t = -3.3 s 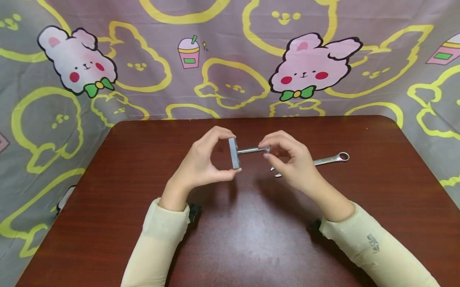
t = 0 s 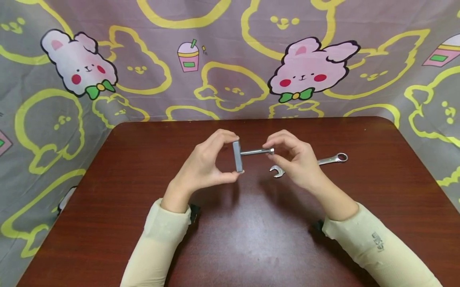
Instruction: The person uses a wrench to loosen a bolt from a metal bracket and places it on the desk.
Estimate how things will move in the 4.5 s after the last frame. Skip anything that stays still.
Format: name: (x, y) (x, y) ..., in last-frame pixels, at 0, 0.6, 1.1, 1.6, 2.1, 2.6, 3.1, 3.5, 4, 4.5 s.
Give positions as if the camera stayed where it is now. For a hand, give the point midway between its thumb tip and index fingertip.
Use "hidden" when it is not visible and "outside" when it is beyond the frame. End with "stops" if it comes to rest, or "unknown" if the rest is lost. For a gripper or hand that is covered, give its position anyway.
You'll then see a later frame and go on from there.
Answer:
right hand: (266, 151) (269, 146) (265, 148) (266, 151) (272, 143) (269, 148) (268, 150) (269, 151) (272, 148) (269, 146)

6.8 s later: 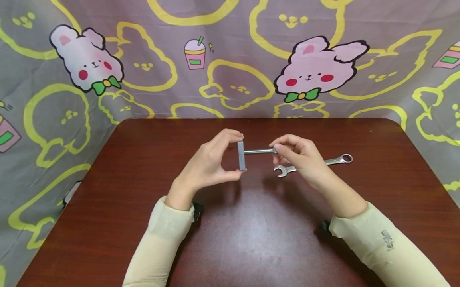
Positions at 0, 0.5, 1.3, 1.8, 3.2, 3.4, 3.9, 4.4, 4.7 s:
right hand: (273, 148) (272, 149) (271, 150) (274, 147) (274, 146) (274, 148) (274, 154) (273, 157) (275, 153)

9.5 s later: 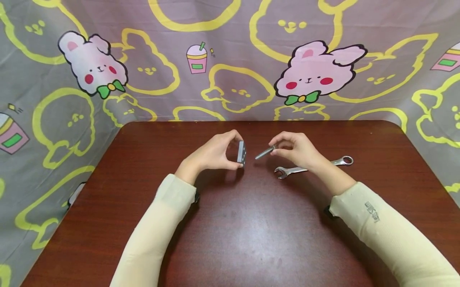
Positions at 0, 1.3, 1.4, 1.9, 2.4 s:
square gray metal bracket plate: (242, 153) (241, 159) (241, 159) (234, 161) (229, 164)
left hand: (241, 155) (241, 160) (241, 160) (232, 160) (222, 165)

